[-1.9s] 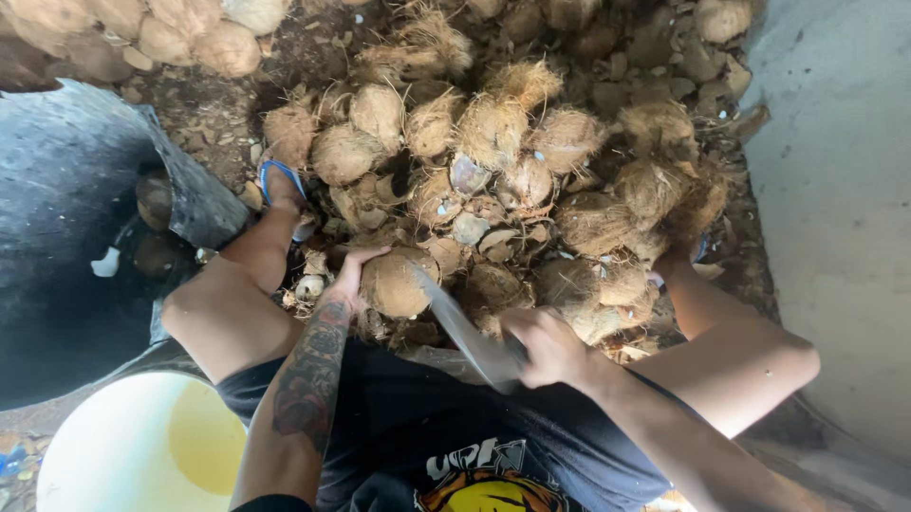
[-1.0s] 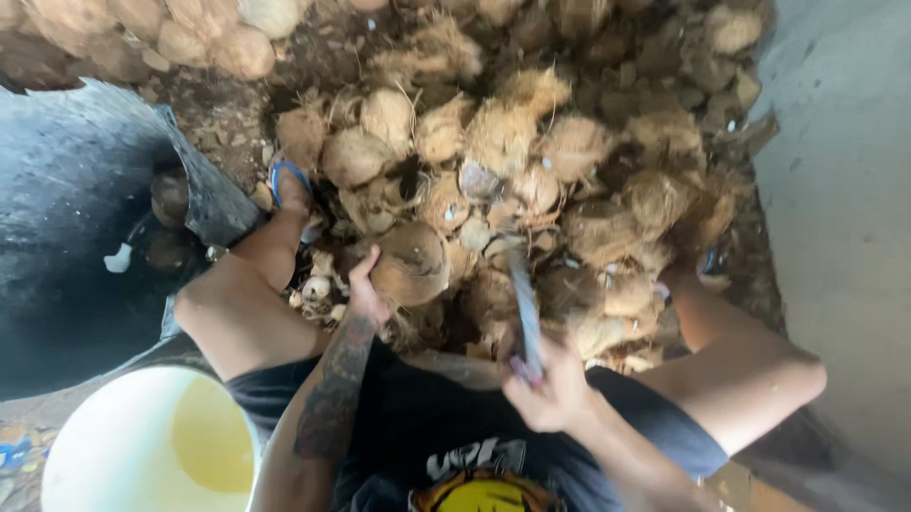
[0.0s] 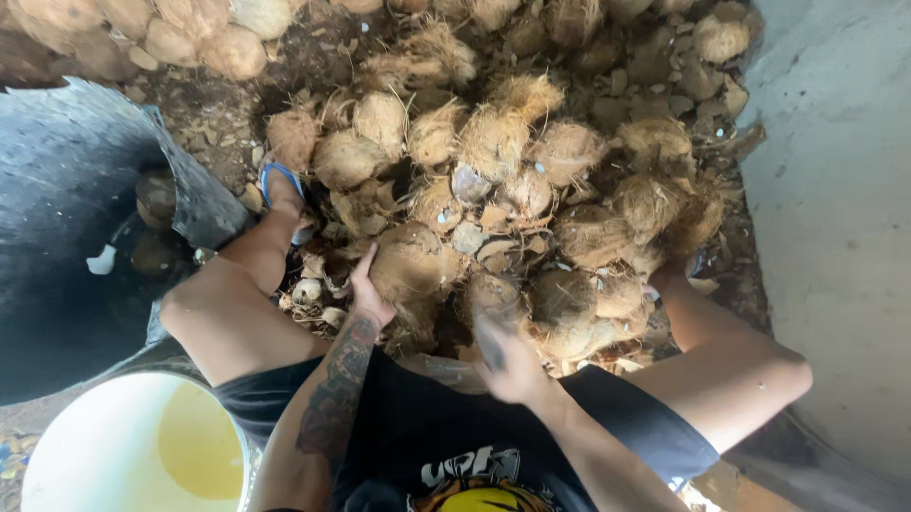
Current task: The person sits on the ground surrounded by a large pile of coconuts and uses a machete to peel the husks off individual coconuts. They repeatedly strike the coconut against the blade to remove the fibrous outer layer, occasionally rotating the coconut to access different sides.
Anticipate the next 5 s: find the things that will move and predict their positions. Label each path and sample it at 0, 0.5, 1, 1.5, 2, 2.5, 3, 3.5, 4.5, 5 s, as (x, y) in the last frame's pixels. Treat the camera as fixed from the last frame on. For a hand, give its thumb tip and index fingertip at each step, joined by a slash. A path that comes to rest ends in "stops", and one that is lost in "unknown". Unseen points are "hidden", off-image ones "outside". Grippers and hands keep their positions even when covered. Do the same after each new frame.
curved machete with black handle: (488, 330) (611, 442) (635, 407) (583, 350) (513, 303) (501, 290) (490, 307) (490, 320) (469, 308) (480, 327)
right hand: (474, 358)/(477, 316) (504, 359)/(499, 370) (505, 360)/(520, 386) (510, 387)/(535, 346) (501, 358)/(513, 371) (501, 357)/(508, 372) (492, 367)/(496, 376) (486, 364)/(499, 382) (483, 368)/(484, 376) (492, 356)/(497, 363)

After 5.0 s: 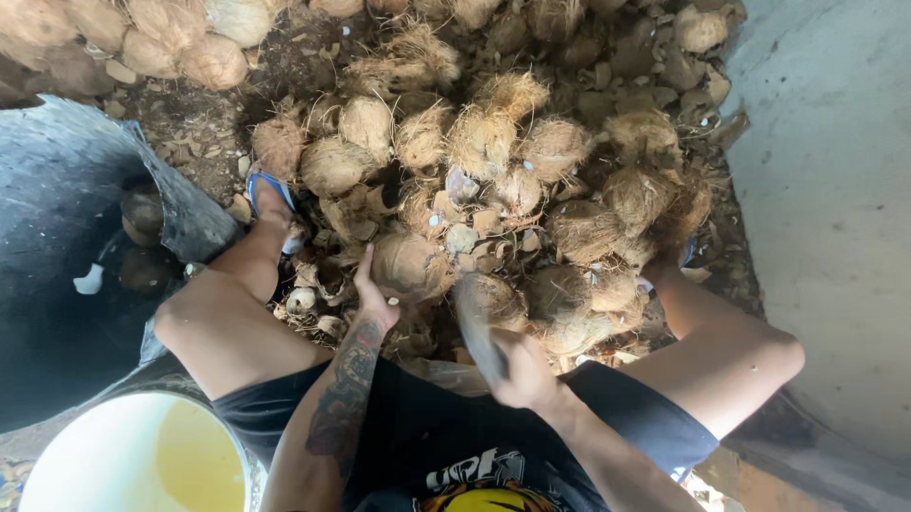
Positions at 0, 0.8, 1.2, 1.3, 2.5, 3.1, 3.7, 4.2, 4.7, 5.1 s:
brown coconut: (408, 267) (406, 268) (404, 254) (381, 239) outside outside outside outside outside outside
curved machete with black handle: (477, 330) (520, 308) (501, 331) (491, 305) (131, 504) (186, 462) (193, 455) (190, 460) stops
left hand: (371, 247)/(393, 246) (362, 242)/(398, 238) (359, 234)/(392, 229) (324, 215)/(366, 205) outside outside outside outside outside outside
right hand: (490, 359)/(495, 365) (506, 367)/(509, 377) (497, 364)/(503, 374) (488, 344)/(494, 361) outside (248, 480)/(282, 464) (252, 465)/(280, 455) stops

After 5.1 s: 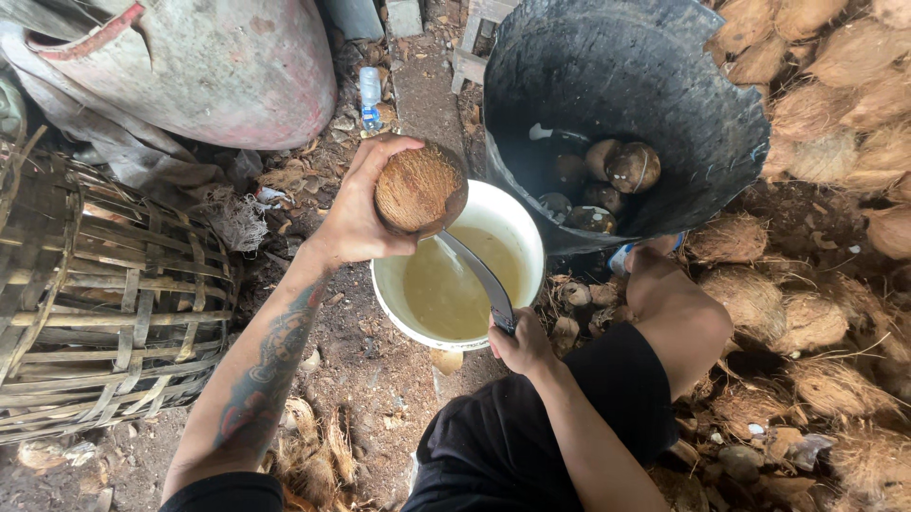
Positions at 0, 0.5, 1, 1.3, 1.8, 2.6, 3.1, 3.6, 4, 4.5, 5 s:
brown coconut: (421, 189) (424, 191) (428, 192) (431, 193) (433, 194) (460, 180) (894, 357) (771, 411) (681, 416) (679, 411) (688, 412)
curved machete with black handle: (485, 280) (488, 281) (488, 284) (489, 284) (490, 285) (548, 286) outside outside outside outside outside
left hand: (414, 240)/(417, 142) (416, 243)/(422, 140) (417, 248)/(429, 143) (418, 248)/(434, 144) (418, 253)/(439, 148) (458, 167)/(437, 128) (890, 323)/(892, 342) (784, 364)/(778, 425) (697, 382)/(695, 401) (691, 370)/(698, 392) (707, 370)/(712, 396)
right hand: (487, 330)/(500, 351) (486, 331)/(499, 351) (487, 330)/(497, 349) (487, 330)/(498, 350) (486, 330)/(498, 350) (532, 347)/(543, 378) outside outside outside outside outside

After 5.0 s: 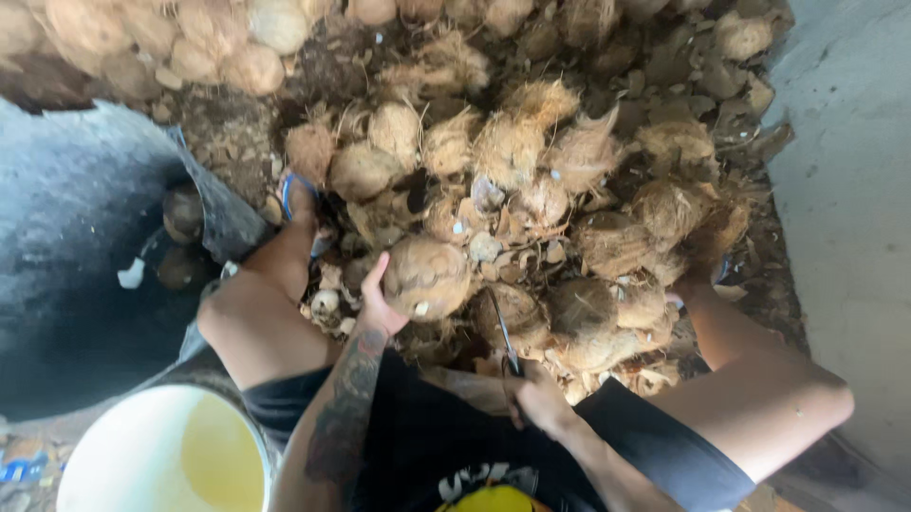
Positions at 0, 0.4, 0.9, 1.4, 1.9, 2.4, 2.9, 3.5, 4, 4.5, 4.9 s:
brown coconut: (426, 277) (426, 276) (421, 277) (403, 266) (422, 291) (426, 281) (435, 297) (420, 281) (406, 278) (408, 270) (424, 270)
curved machete with black handle: (507, 341) (493, 337) (481, 328) (539, 339) (484, 329) (686, 329) (488, 325) (510, 311) (485, 326) (501, 333) (493, 336)
left hand: (387, 253)/(423, 246) (389, 251)/(422, 254) (393, 252)/(427, 260) (358, 247)/(400, 229) (389, 256)/(412, 254) (375, 261)/(424, 249) (413, 268)/(430, 267) (381, 254)/(415, 251) (365, 251)/(397, 246) (365, 253)/(404, 238) (392, 257)/(413, 248)
right hand: (505, 390)/(510, 398) (503, 385)/(501, 381) (507, 379)/(505, 379) (523, 409)/(544, 420) (493, 388)/(498, 390) (553, 417)/(578, 417) (496, 385)/(489, 377) (511, 378)/(514, 386) (494, 378)/(498, 383) (500, 372)/(506, 384) (488, 390)/(500, 354)

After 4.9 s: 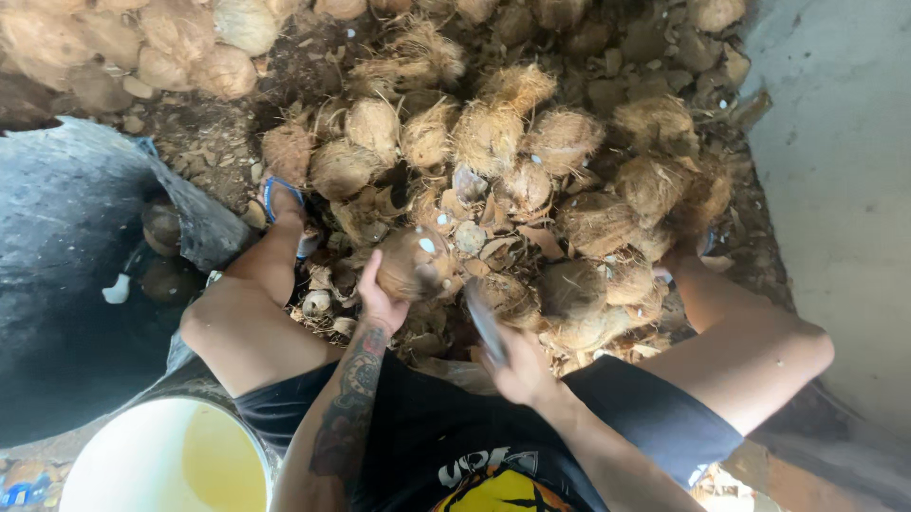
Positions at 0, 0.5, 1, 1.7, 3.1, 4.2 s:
curved machete with black handle: (485, 324) (621, 433) (623, 424) (479, 311) (544, 300) (537, 307)
left hand: (379, 253)/(401, 244) (378, 251)/(404, 252) (373, 247)/(400, 251) (386, 250)/(409, 247) (356, 247)/(393, 240) (383, 252)/(410, 249)
right hand: (484, 378)/(493, 342) (506, 365)/(508, 370) (507, 366)/(510, 378) (503, 363)/(505, 377) (520, 378)/(523, 375) (524, 379)/(532, 391)

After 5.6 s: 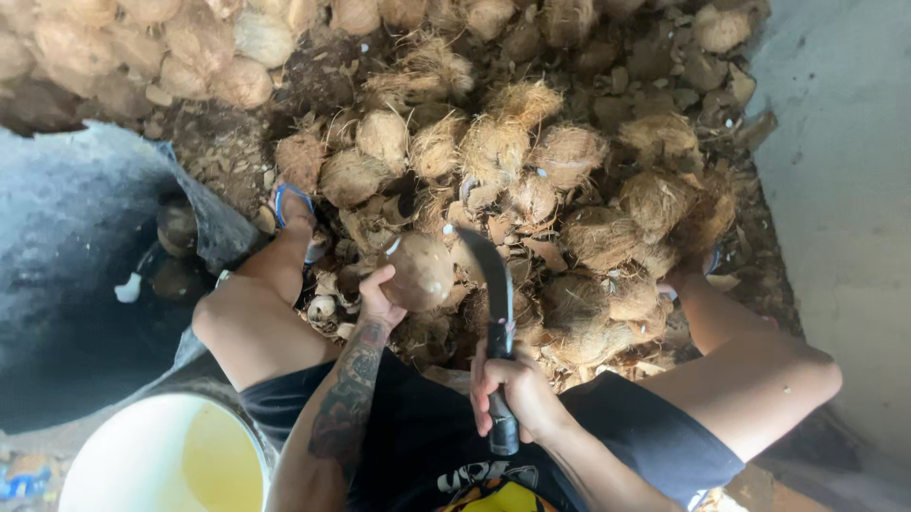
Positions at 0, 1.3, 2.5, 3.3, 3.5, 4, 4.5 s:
brown coconut: (417, 272) (409, 287) (413, 280) (422, 290) (419, 287) (413, 285) (421, 291)
curved machete with black handle: (498, 320) (479, 330) (543, 460) (467, 350) (485, 327) (485, 320) (475, 329)
left hand: (394, 269)/(410, 248) (387, 251)/(410, 258) (374, 255)/(412, 256) (403, 249)/(416, 277) (397, 245)/(414, 271) (375, 245)/(416, 253) (397, 252)/(415, 258)
right hand: (484, 391)/(492, 399) (512, 385)/(498, 375) (504, 392)/(501, 386) (487, 392)/(492, 383) (495, 373)/(496, 370) stops

